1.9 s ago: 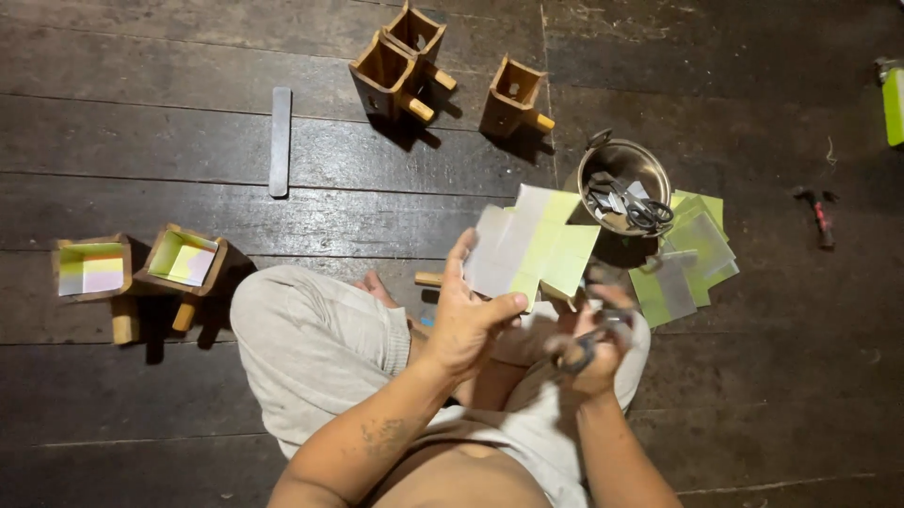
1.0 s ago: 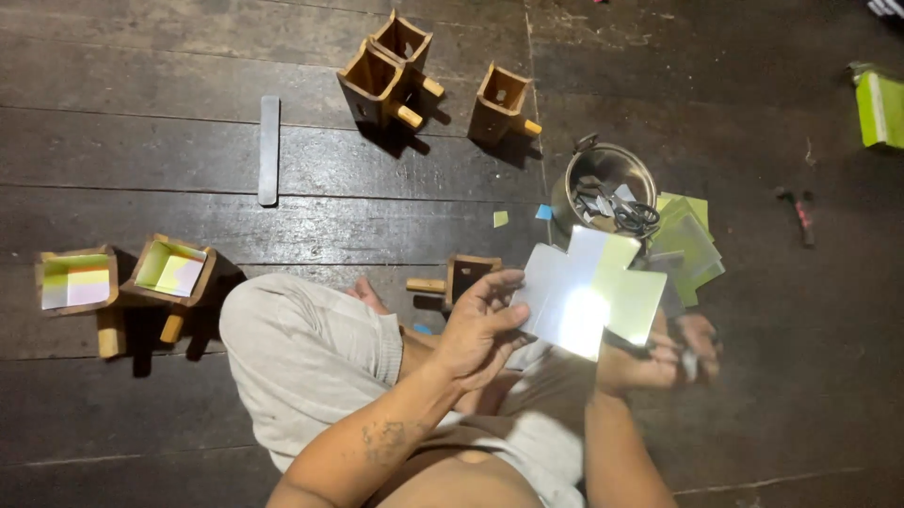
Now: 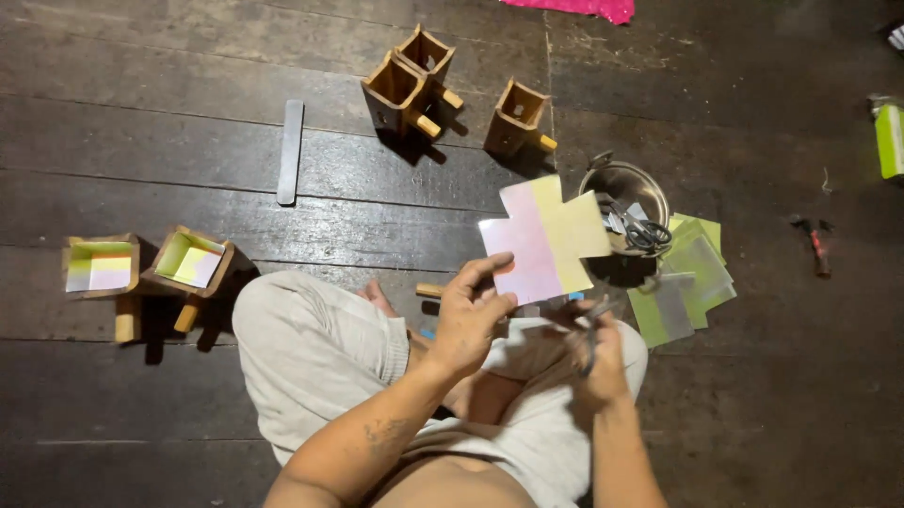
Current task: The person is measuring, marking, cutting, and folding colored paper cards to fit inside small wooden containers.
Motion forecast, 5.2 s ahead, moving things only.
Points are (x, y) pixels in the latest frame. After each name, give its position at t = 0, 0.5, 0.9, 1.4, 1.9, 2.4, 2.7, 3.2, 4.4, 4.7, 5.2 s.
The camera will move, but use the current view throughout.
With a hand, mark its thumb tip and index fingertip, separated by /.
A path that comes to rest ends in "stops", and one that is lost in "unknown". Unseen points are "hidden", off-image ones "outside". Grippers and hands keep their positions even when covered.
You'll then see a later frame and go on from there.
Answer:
cross-shaped green, lilac and blue card: (544, 241) (570, 255) (569, 256) (569, 256) (578, 256) (578, 252) (574, 248) (575, 247) (521, 238) stops
black-handled scissors: (590, 330) (547, 343) (546, 344) (546, 345) (551, 348) (554, 348) (552, 345) (556, 343) (542, 338) (543, 340) (548, 343)
left hand: (514, 302)/(510, 262) (532, 321)/(529, 274) (530, 321)/(529, 276) (529, 319)/(528, 275) (535, 320)/(536, 276) (535, 318)/(536, 272) (533, 317)/(532, 271) (536, 325)/(533, 276) (521, 289)/(507, 257) (523, 295)/(506, 256) (529, 301)/(514, 261)
right hand: (555, 335)/(560, 308) (518, 367)/(515, 330) (517, 372)/(516, 343) (517, 368)/(515, 343) (520, 373)/(521, 349) (522, 372)/(523, 347) (515, 372)/(528, 356) (523, 373)/(533, 355) (514, 358)/(519, 343) (517, 360)/(516, 338) (530, 368)/(523, 327)

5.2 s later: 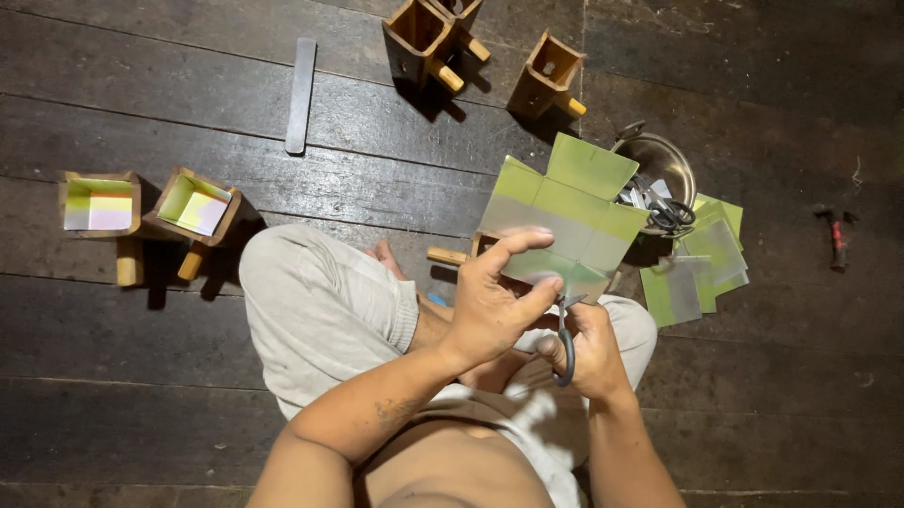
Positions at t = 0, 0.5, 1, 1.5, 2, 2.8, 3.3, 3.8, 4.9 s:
cross-shaped green, lilac and blue card: (565, 220) (566, 222) (571, 217) (562, 232) (577, 270) (445, 210) (457, 248) (437, 244) (469, 251)
black-handled scissors: (564, 325) (572, 316) (588, 318) (785, 361) hidden (597, 265) (555, 243) (570, 249) (570, 249)
left hand: (562, 283)/(550, 237) (559, 285)/(549, 238) (560, 285)/(547, 236) (544, 285)/(526, 243) (536, 317)/(535, 260) (433, 236)/(423, 226) (441, 266)/(413, 227) (421, 263)/(408, 246) (451, 262)/(433, 234)
right hand: (544, 349)/(537, 304) (529, 346)/(538, 338) (521, 333)/(537, 325) (573, 297)/(641, 296) (604, 283)/(675, 277) (554, 280)/(583, 243) (532, 260)/(550, 251) (579, 289)/(594, 281) (603, 287)/(619, 266)

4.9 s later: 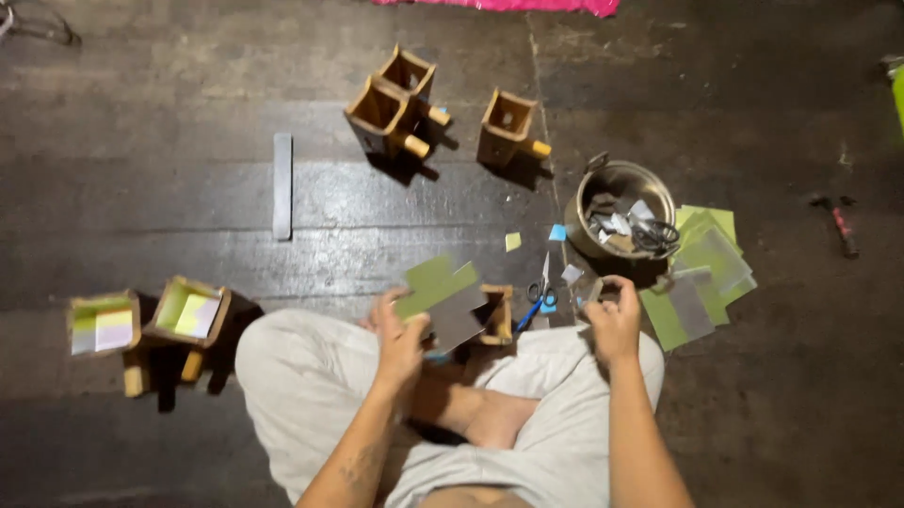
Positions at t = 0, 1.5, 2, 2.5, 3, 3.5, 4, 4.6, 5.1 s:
cross-shaped green, lilac and blue card: (442, 301) (510, 359) (515, 363) (511, 362) (513, 367) (508, 384) (504, 382) (489, 343) (505, 341)
small gray square template: (599, 292) (512, 367) (515, 370) (511, 369) (511, 375) (509, 383) (505, 384) (498, 349) (510, 347)
left hand: (426, 314)/(406, 291) (494, 378)/(479, 326) (496, 378)/(482, 326) (496, 375)/(483, 327) (500, 380)/(489, 323) (498, 380)/(492, 344) (497, 376)/(486, 302) (492, 361)/(457, 308) (498, 362)/(484, 319)
right hand: (583, 307)/(596, 283) (519, 384)/(548, 324) (525, 385)/(554, 328) (517, 380)/(547, 326) (523, 388)/(543, 332) (524, 391)/(541, 346) (521, 397)/(540, 316) (508, 380)/(535, 335) (521, 354)/(547, 310)

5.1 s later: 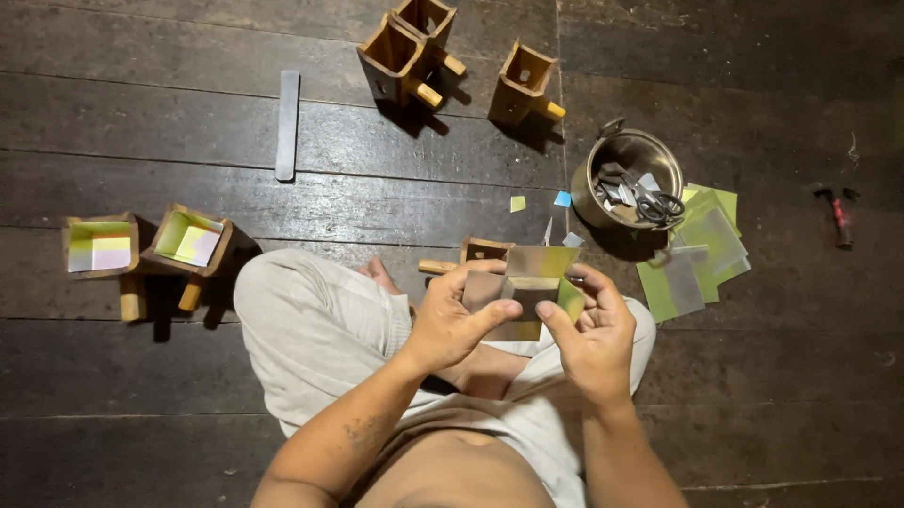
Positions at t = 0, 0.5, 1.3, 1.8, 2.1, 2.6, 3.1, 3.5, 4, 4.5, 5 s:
cross-shaped green, lilac and blue card: (527, 291) (533, 294) (540, 298) (542, 300) (546, 301) (548, 301) (543, 308) (543, 323) (511, 321) (489, 323) (511, 287)
small gray square template: (531, 298) (538, 301) (542, 307) (543, 308) (546, 309) (548, 310) (545, 315) (534, 328) (528, 315) (522, 302) (516, 290)
left hand: (520, 307)/(509, 266) (525, 317)/(517, 275) (528, 326)/(521, 278) (532, 331)/(523, 281) (525, 333)/(523, 282) (528, 332)/(526, 281) (521, 329)/(521, 278) (516, 324)/(524, 300) (503, 328)/(513, 263) (470, 325)/(514, 256) (516, 307)/(481, 248)
right hand: (540, 307)/(570, 267) (547, 310)/(578, 270) (551, 313)/(584, 275) (554, 317)/(587, 278) (561, 320)/(587, 283) (563, 320)/(589, 284) (563, 322)/(579, 286) (555, 327)/(565, 301) (531, 325)/(538, 301) (506, 334)/(511, 291) (523, 305)/(539, 282)

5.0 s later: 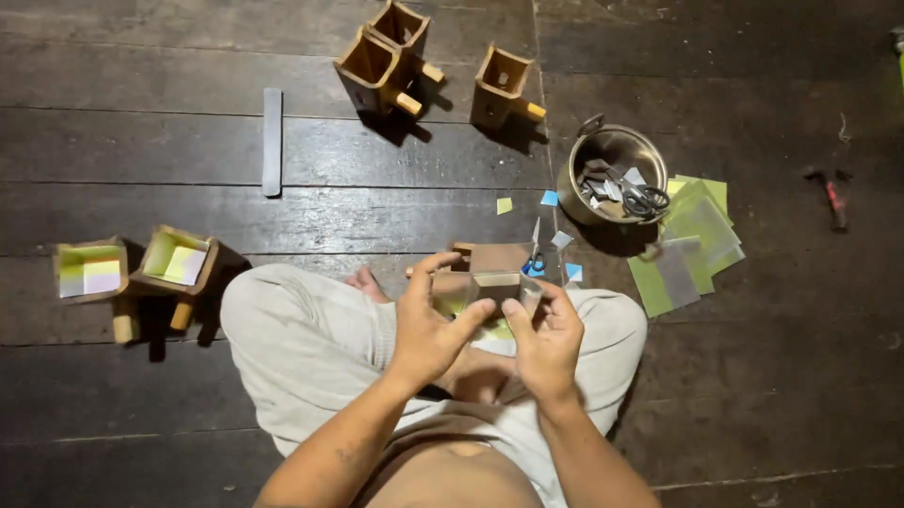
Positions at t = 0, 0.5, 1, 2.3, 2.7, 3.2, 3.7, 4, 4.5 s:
cross-shaped green, lilac and blue card: (490, 289) (507, 303) (512, 305) (509, 334) (500, 327) (488, 277) (507, 287) stops
small gray square template: (496, 292) (511, 308) (517, 307) hidden hidden (486, 289) (502, 300) stops
left hand: (493, 309)/(457, 253) (505, 319)/(490, 269) (506, 319)/(497, 282) (484, 333)/(495, 310) (485, 321)/(494, 283) (489, 295)/(464, 223) (497, 303)/(490, 263) (501, 300)/(496, 264) (502, 300)/(493, 278)
right hand: (505, 307)/(520, 284) (516, 313)/(542, 287) (522, 313)/(549, 287) (522, 334)/(536, 316) (507, 327)/(524, 305) (486, 303)/(521, 270) (507, 297)/(534, 273) stops

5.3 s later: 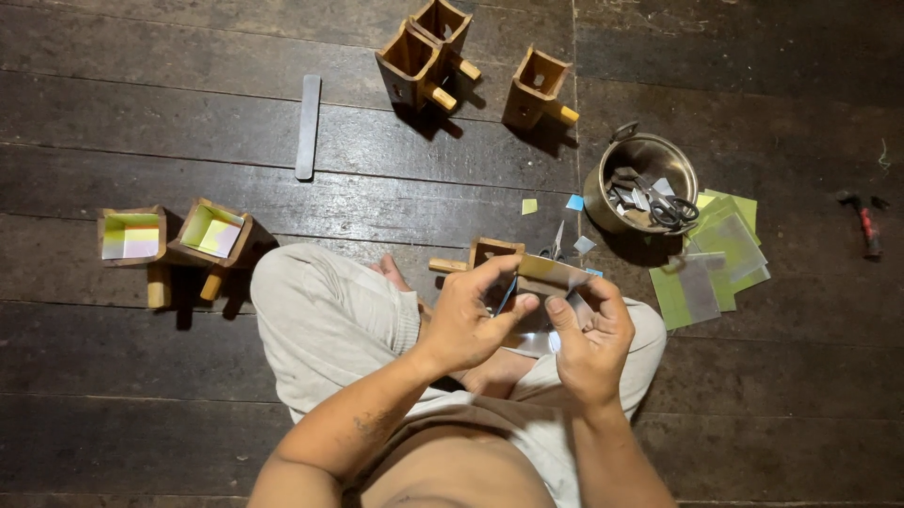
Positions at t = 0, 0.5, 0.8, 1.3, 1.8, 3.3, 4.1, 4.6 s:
cross-shaped green, lilac and blue card: (540, 295) (537, 313) (527, 320) (522, 293) (477, 273) (482, 339) (501, 270) (511, 265)
small gray square template: (537, 303) hidden hidden hidden (523, 327) hidden (514, 362) (514, 362)
left hand: (536, 300)/(535, 273) (521, 311)/(530, 297) (511, 315)/(522, 300) (506, 316)/(525, 280) (495, 311)/(479, 240) (470, 323)/(510, 312) (482, 253)/(494, 231) (512, 263)/(511, 238)
right hand: (544, 297)/(565, 276) (547, 308)/(558, 305) (520, 322)/(540, 306) (532, 308)/(540, 262) (538, 312)/(517, 287) (502, 311)/(493, 301) (517, 282)/(525, 295) (513, 288)/(518, 298)

